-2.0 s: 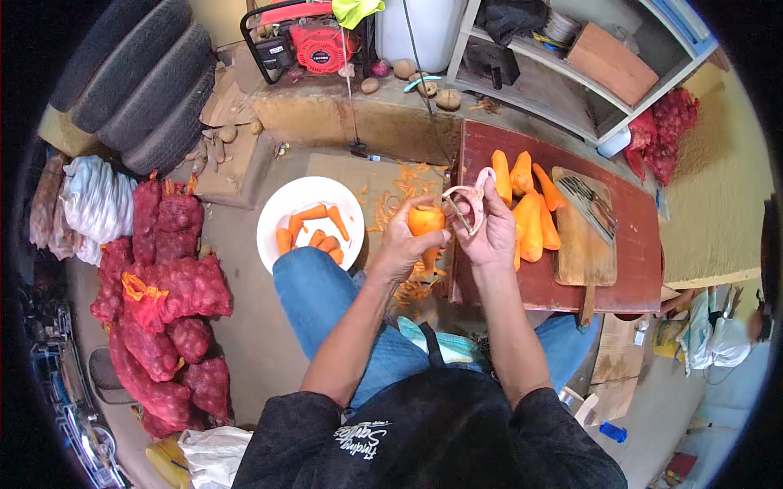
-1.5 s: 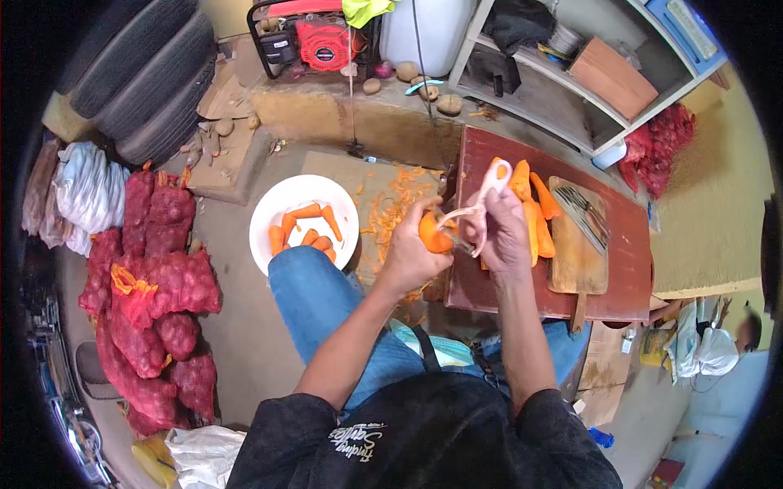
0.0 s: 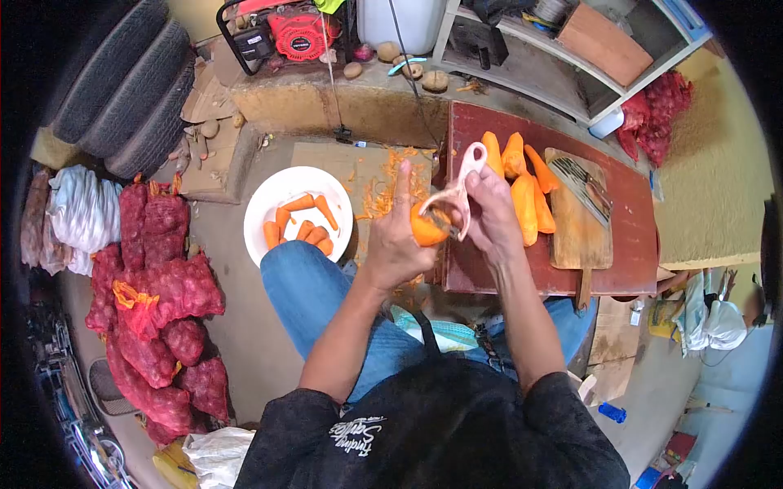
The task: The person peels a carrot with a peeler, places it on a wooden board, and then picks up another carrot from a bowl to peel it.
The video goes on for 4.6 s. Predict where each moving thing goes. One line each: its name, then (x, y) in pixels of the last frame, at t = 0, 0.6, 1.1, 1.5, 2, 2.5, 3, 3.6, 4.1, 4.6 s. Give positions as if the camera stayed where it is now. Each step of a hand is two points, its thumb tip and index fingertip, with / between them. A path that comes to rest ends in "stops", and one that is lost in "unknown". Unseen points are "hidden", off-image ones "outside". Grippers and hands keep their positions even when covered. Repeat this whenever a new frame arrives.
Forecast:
pink peeler: (458, 192) (453, 190) (470, 191) (466, 186) (471, 174) (543, 273) (552, 289) (536, 295) (439, 273) (434, 263)
thick tapered carrot: (427, 227) (426, 226) (424, 221) (428, 224) (434, 224) (449, 200) (539, 186) (539, 200) stops
left hand: (438, 233)/(400, 162) (430, 232)/(400, 165) (425, 229)/(398, 164) (416, 234)/(410, 168) (419, 237)/(418, 173) (469, 224)/(446, 162) (557, 200)/(553, 160) (377, 189)/(395, 169) (291, 174)/(288, 138) (307, 248)/(296, 233)
right hand: (474, 170)/(464, 172) (466, 170)/(461, 172) (477, 171)/(475, 170) (476, 167)/(472, 169) (483, 155)/(481, 160) (557, 260)/(554, 255) (568, 275)/(562, 275) (545, 286)/(540, 281) (434, 269)/(437, 259) (431, 256)/(437, 251)

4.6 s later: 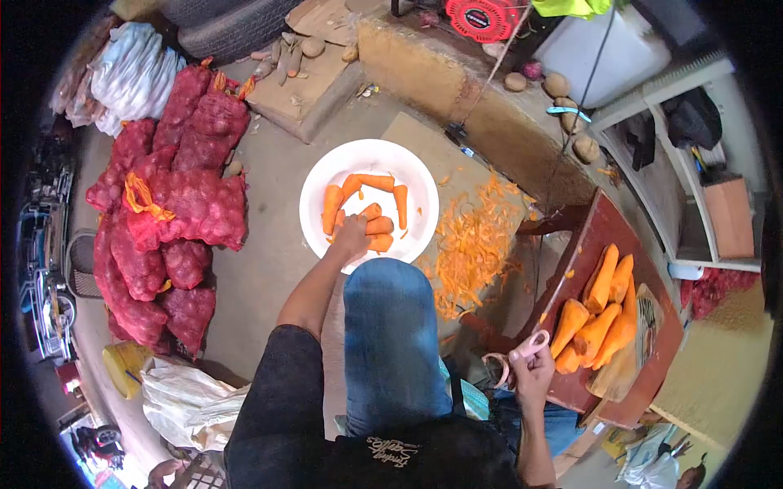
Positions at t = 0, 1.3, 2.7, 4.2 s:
pink peeler: (514, 359) (516, 357) (556, 323) (615, 255)
long thick carrot: (330, 209) (360, 209) (548, 304) (536, 320)
left hand: (368, 238)/(362, 216) (363, 200)/(359, 185) (545, 252)/(561, 255) (545, 261)/(557, 260)
right hand: (514, 352)/(522, 349) (515, 351)/(521, 352) (577, 314)/(567, 292) (631, 247)/(629, 245)

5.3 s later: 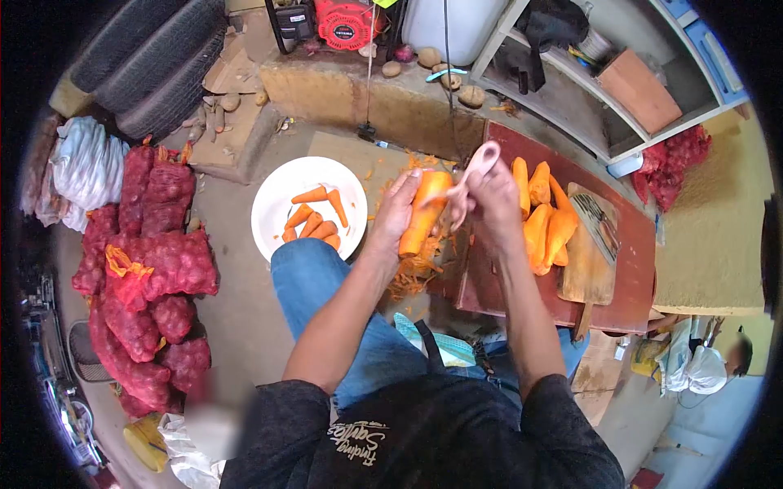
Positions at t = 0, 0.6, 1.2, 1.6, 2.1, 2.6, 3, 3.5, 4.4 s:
pink peeler: (462, 187) (474, 179) (455, 229) (472, 169) (488, 165) (469, 177) (487, 162) (451, 229) (470, 174)
right hand: (469, 177)/(469, 168) (482, 164)/(484, 153) (464, 213)/(466, 204) (483, 154)/(484, 156) (500, 155)/(496, 160) (482, 160)/(480, 158) (501, 145)/(499, 149) (466, 218)/(466, 207) (484, 155)/(483, 155)

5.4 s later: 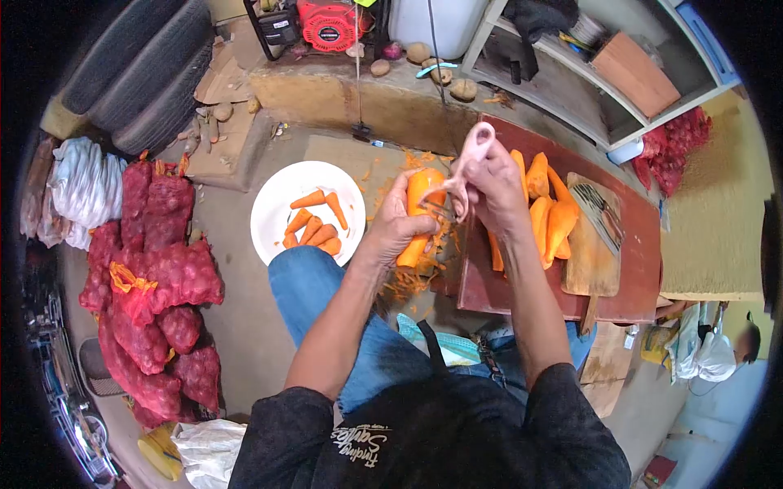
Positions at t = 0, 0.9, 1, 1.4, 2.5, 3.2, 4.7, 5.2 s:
pink peeler: (458, 178) (473, 149) (473, 157) (466, 222) (462, 191) (445, 191) (449, 142) (447, 155)
left hand: (437, 225)/(432, 179) (438, 229)/(429, 178) (437, 223)/(425, 172) (405, 178)/(424, 180) (394, 172)/(418, 178) (396, 170)/(427, 184) (394, 169)/(424, 181) (404, 176)/(421, 181)
right hand: (471, 159)/(468, 154) (483, 131)/(484, 134) (490, 137)/(490, 140) (482, 211)/(477, 204) (476, 177)/(469, 171) (463, 173)/(456, 168) (465, 122)/(459, 125) (464, 135)/(458, 138)

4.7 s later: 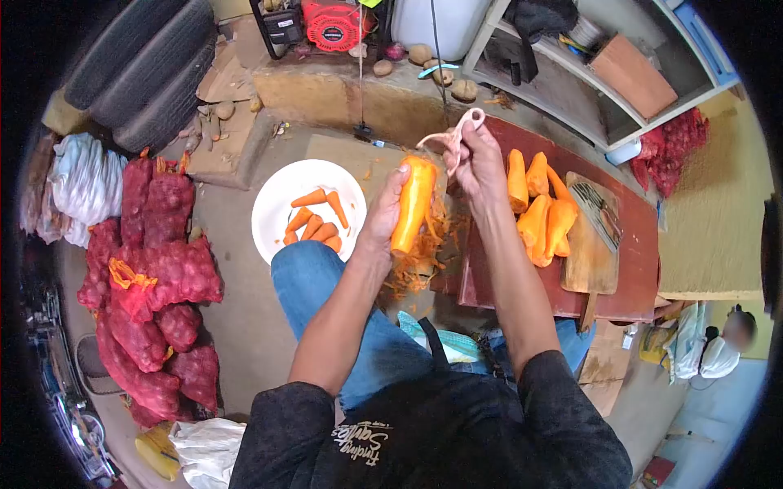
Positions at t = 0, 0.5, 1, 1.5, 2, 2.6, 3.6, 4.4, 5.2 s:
pink peeler: (453, 139) (451, 152) (474, 147) (455, 225) (432, 214) (449, 206) (434, 228) (463, 161) (441, 231)
long thick carrot: (412, 205) (414, 211) (414, 208) (392, 197) (407, 203) (405, 205) (407, 211) (408, 213) (400, 205)
left hand: (399, 165)/(427, 177) (408, 171)/(425, 177) (404, 170)/(426, 180) (378, 159)/(403, 165) (395, 164)/(424, 177) (390, 163)/(413, 177) (392, 167)/(418, 179) (393, 167)/(417, 181) (379, 161)/(404, 173)
right hand: (468, 120)/(462, 123) (467, 132)/(461, 136) (488, 129)/(486, 133) (470, 213)/(463, 201) (449, 195)/(439, 190) (462, 191)/(459, 183) (448, 212)/(440, 203) (471, 149)/(470, 148) (457, 216)/(449, 204)

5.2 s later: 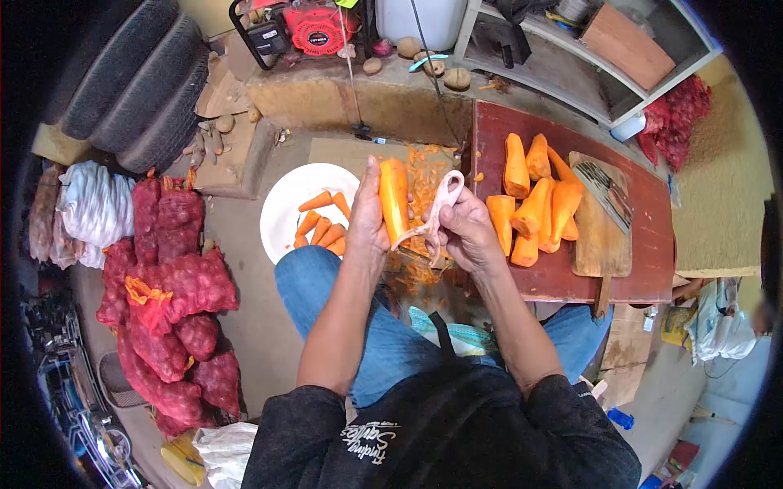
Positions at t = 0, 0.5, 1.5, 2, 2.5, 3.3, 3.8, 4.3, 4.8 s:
pink peeler: (433, 224) (436, 152) (449, 198) (457, 140) (424, 228) (430, 169) (448, 184) (426, 203) (457, 148)
long thick carrot: (394, 202) (405, 216) (392, 202) (406, 216) (400, 210) (402, 215) (392, 202) (401, 206) (403, 209)
left hand: (368, 160)/(395, 169) (384, 162)/(415, 177) (369, 158)/(398, 167) (385, 163)/(416, 181) (375, 161)/(408, 178) (379, 160)/(413, 179) (394, 158)/(384, 157) (379, 155)/(408, 170) (379, 160)/(403, 168)
right hand: (447, 207)/(440, 196) (451, 134)/(445, 135) (462, 184)/(456, 179) (472, 130)/(468, 132) (437, 213)/(421, 199) (444, 149)/(436, 152) (459, 169)/(458, 167) (440, 183)/(431, 175) (469, 134)/(467, 134)

